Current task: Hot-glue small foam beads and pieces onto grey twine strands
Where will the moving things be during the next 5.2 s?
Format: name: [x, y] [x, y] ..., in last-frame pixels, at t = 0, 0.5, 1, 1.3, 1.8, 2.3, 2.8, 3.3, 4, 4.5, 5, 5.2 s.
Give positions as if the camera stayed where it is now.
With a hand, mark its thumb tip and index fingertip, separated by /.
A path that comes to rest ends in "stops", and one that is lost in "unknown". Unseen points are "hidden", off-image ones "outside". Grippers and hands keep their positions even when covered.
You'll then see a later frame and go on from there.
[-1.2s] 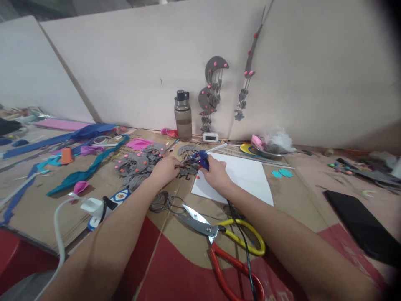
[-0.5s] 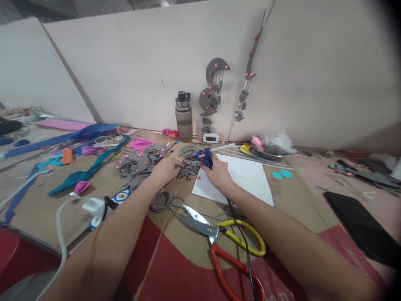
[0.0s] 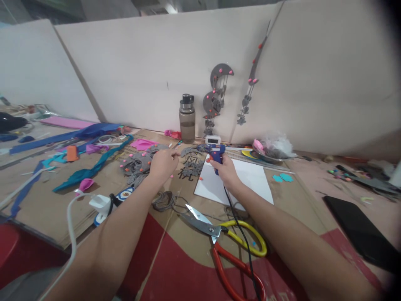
blue hot glue gun: [216, 152] [236, 157] [246, 171] [247, 175] [248, 181] [250, 180] [249, 178] [251, 179] [253, 185] stops
large scissors with red and yellow handles: [217, 232] [217, 232] [217, 232] [217, 232] [217, 232] [217, 232] [217, 232] [217, 232] [217, 232] [216, 231] [226, 210] [250, 186]
left hand: [176, 156]/[180, 155] [190, 163]/[196, 163] [214, 192]/[216, 195] [208, 181]/[212, 181] [189, 166]/[191, 166] unknown
right hand: [211, 159]/[213, 156] [229, 164]/[230, 162] [246, 176]/[250, 176] [261, 176]/[261, 172] [262, 189]/[257, 184] [260, 190]/[254, 187] [261, 188]/[256, 186] [266, 186]/[262, 183] [230, 218]/[226, 215] [230, 268]/[220, 226] [234, 235]/[222, 207] [245, 204]/[242, 183]

